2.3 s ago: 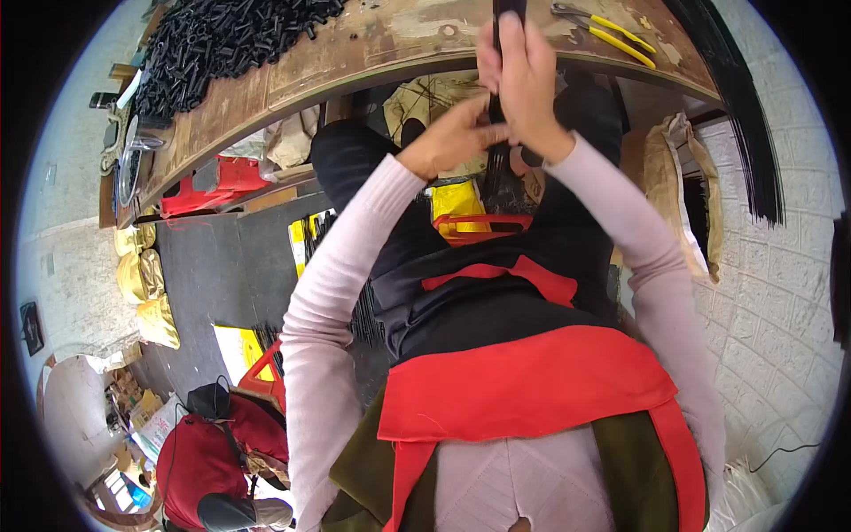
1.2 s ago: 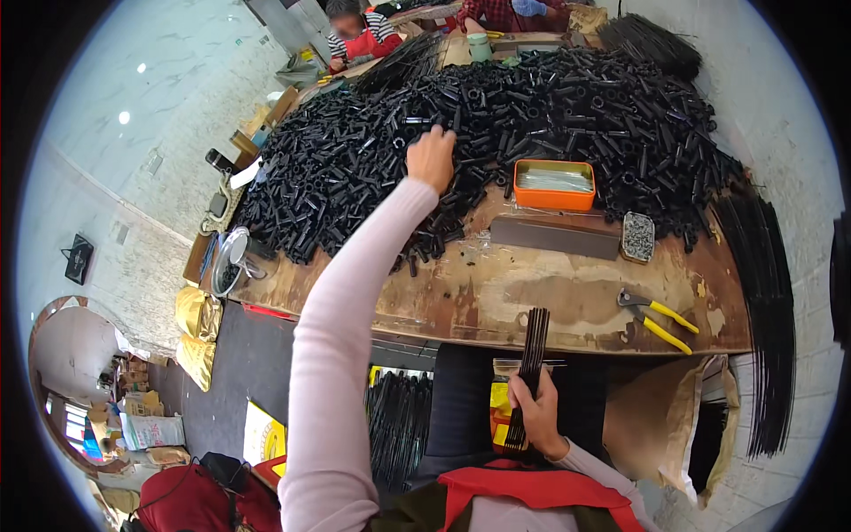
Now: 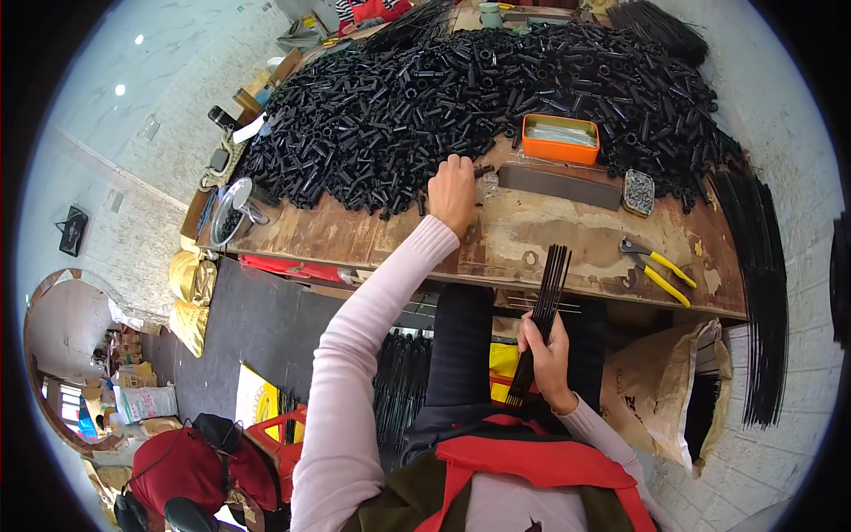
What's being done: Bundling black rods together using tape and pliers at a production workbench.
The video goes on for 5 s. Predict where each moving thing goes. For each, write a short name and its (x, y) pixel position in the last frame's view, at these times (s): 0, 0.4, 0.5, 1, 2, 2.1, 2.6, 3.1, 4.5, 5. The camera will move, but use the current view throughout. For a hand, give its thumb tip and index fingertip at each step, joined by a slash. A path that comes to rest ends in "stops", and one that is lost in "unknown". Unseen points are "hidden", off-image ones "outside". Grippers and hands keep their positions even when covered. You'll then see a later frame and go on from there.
bundle of thin black rods: (540, 325) (561, 348) (554, 364) (498, 471) stops
black plastic tube sleeve: hidden (591, 310) (610, 449) (412, 332) (415, 366) (417, 364) (420, 363) (422, 363) (425, 376) (439, 376)
small black plastic ring cap: hidden hidden hidden (448, 325) (451, 353) (454, 351) (456, 351) (460, 350) (458, 357) (467, 354)
left hand: (481, 179)/(467, 174) (630, 362)/(634, 350) (625, 464)/(645, 442) (433, 322)/(448, 312) (442, 360)/(457, 351) (443, 361)/(453, 338) (450, 361)/(459, 343) (450, 359)/(464, 345) (454, 377)/(462, 353) (454, 372)/(478, 359)
right hand: (527, 323)/(526, 320) (552, 344)/(532, 340) (533, 364)/(519, 358) (479, 402)/(477, 400) (477, 408)/(477, 404) (476, 409)/(478, 401) (477, 406)/(479, 400) (478, 404)/(480, 398) stops

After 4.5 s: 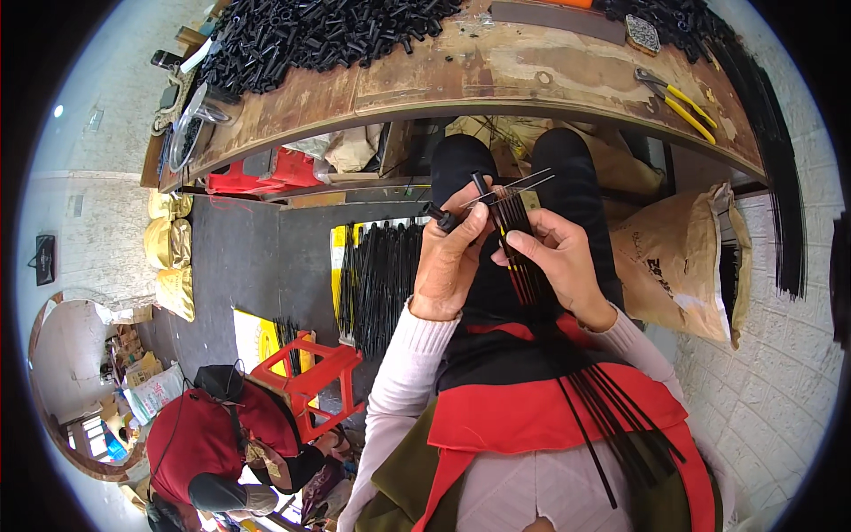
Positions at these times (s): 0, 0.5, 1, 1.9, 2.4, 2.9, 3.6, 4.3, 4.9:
black plastic tube sleeve: (443, 217) (459, 218) (462, 227) (482, 161) (475, 153) (477, 159) (473, 153) (472, 162) (466, 176)
small black plastic ring cap: (481, 185) (488, 185) (491, 189) (495, 194) (491, 187) (493, 195) (490, 193) (491, 198) (483, 209)
left hand: (481, 208)/(483, 183) (479, 206)/(501, 194) (487, 213)/(508, 198) (491, 173)/(488, 153) (477, 161)/(473, 136) (494, 172)/(487, 148) (486, 169)/(471, 158) (482, 179)/(474, 158) (466, 199)/(452, 162)

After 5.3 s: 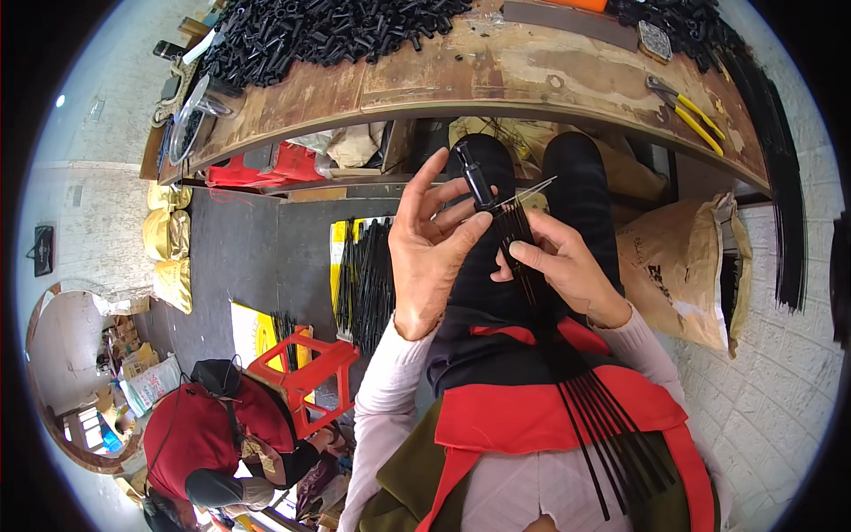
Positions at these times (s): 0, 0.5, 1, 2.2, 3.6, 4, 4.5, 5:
bundle of thin black rods: (549, 340) (553, 342) (517, 278) (481, 214) (473, 223) (505, 173) (478, 183) (481, 182)
black plastic tube sleeve: (475, 177) (481, 183) (476, 171) (453, 141) (448, 147) (506, 102) (488, 108) (482, 116)
left hand: (486, 221)/(441, 155) (488, 225)/(472, 153) (488, 225)/(484, 188) (472, 189)/(468, 150) (467, 193)/(472, 159) (495, 162)/(497, 140) (512, 173)/(495, 152) (530, 174)/(516, 157)
right hand: (515, 247)/(499, 231) (520, 250)/(497, 233) (518, 236)/(497, 210) (500, 207)/(492, 198) (504, 207)/(498, 202) (527, 189)/(523, 175) (518, 190)/(520, 174) (513, 193)/(517, 182)

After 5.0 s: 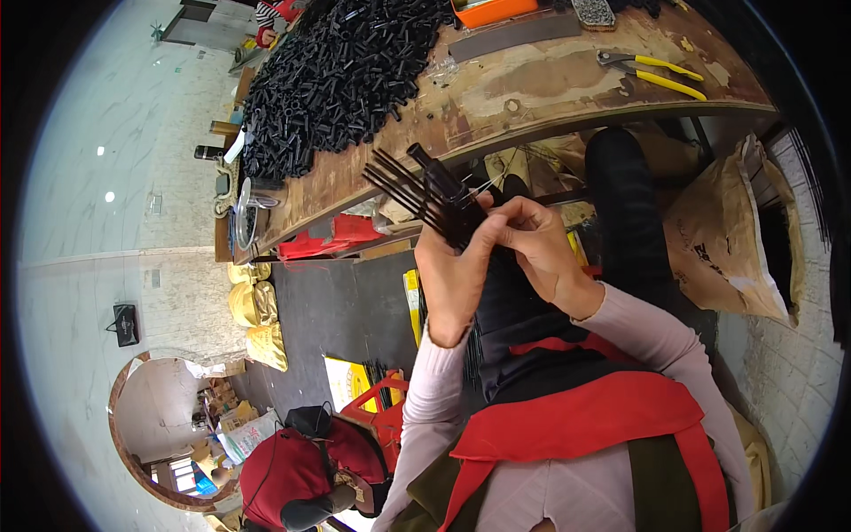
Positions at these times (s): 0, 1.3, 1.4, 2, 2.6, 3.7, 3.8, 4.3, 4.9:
bundle of thin black rods: (455, 229) (453, 246) (453, 245) (489, 206) (500, 195) (488, 252) (485, 250) (497, 254) (503, 231)
yellow-handled pliers: (650, 73) (650, 73) (650, 73) (650, 73) (645, 71) (581, 267) (578, 262) (595, 295) (591, 222)
black plastic tube sleeve: (437, 174) (444, 196) (445, 195) (500, 179) (509, 164) (487, 216) (484, 213) (511, 222) (504, 183)
left hand: (489, 210)/(478, 198) (486, 224)/(493, 214) (486, 223)/(493, 213) (527, 188)/(533, 183) (542, 187)/(552, 191) (527, 261)/(544, 233) (529, 260)/(546, 233) (540, 276)/(564, 236) (539, 234)/(558, 199)
right hand: (489, 228)/(491, 217) (496, 234)/(479, 225) (497, 233)/(478, 224) (528, 214)/(509, 204) (658, 96)/(665, 66) (598, 283)/(568, 247) (596, 278)/(565, 242) (606, 331)/(593, 298) (618, 240)/(596, 190)

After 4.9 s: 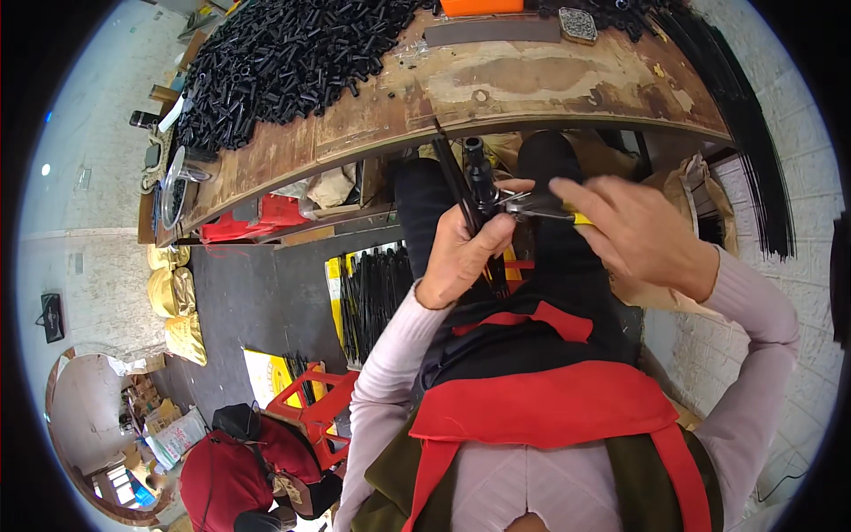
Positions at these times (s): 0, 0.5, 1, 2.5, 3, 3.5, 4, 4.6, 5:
bundle of thin black rods: (471, 215) (470, 218) (459, 218) (451, 210) (461, 217) (467, 216) (472, 214) (478, 218) (468, 217)
yellow-handled pliers: (565, 214) (569, 245) (556, 245) (553, 226) (558, 205) (563, 208) (565, 210) (573, 216) (565, 224)
black plastic tube sleeve: (479, 168) (483, 177) (473, 184) (457, 171) (467, 177) (474, 177) (483, 178) (491, 173) (482, 172)
left hand: (513, 221)/(525, 191) (510, 226)/(528, 197) (503, 233)/(509, 217) (488, 213)/(489, 198) (499, 219)/(501, 214) (505, 219)/(507, 217) (513, 227)/(516, 215) (520, 217)/(515, 201) (509, 221)/(514, 189)
right hand: (584, 234)/(571, 186) (583, 277)/(566, 251) (554, 267)/(560, 268) (561, 244)/(537, 206) (576, 215)/(549, 166) (581, 212)/(555, 161) (581, 235)/(572, 190) (601, 249)/(579, 217) (578, 241)/(580, 214)

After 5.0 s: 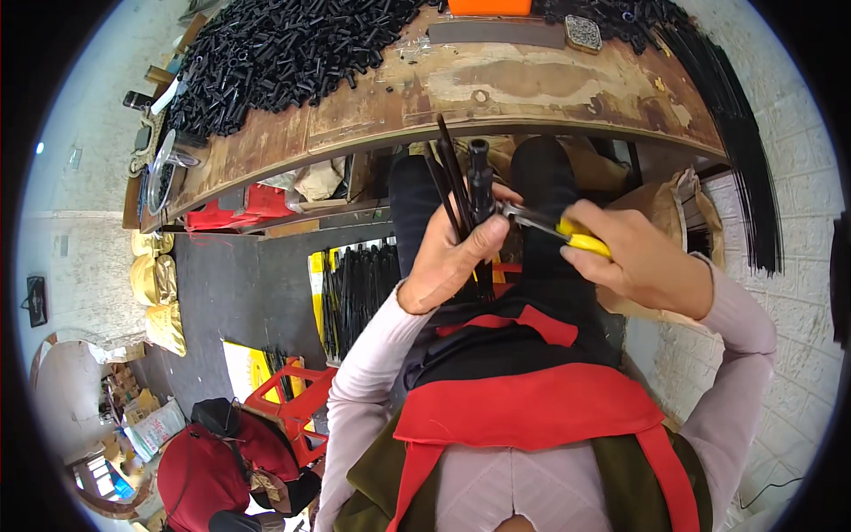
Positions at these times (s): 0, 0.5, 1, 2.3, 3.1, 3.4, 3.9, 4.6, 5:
bundle of thin black rods: (463, 217) (438, 225) (450, 230) (455, 165) (468, 179) (451, 197) (449, 235) (446, 230) (440, 223)
yellow-handled pliers: (561, 229) (522, 251) (547, 232) (603, 89) (609, 13) (581, 96) (540, 197) (539, 196) (532, 198)
black plastic tube sleeve: (480, 172) (458, 195) (469, 200) (460, 139) (478, 155) (462, 162) (466, 196) (462, 194) (450, 184)
left hand: (505, 223)/(511, 191) (496, 234)/(491, 195) (506, 250)/(510, 217) (478, 167)/(489, 168) (488, 178)/(504, 180) (457, 182)/(496, 174) (455, 228)/(502, 188) (466, 223)/(498, 182) (442, 216)/(490, 172)
right hand: (573, 247)/(576, 220) (518, 276)/(510, 263) (565, 280)/(545, 239) (598, 101)/(601, 92) (589, 26)/(593, 33) (555, 112)/(546, 116) (503, 223)/(494, 218) (501, 226)/(502, 221) (528, 220)/(537, 222)

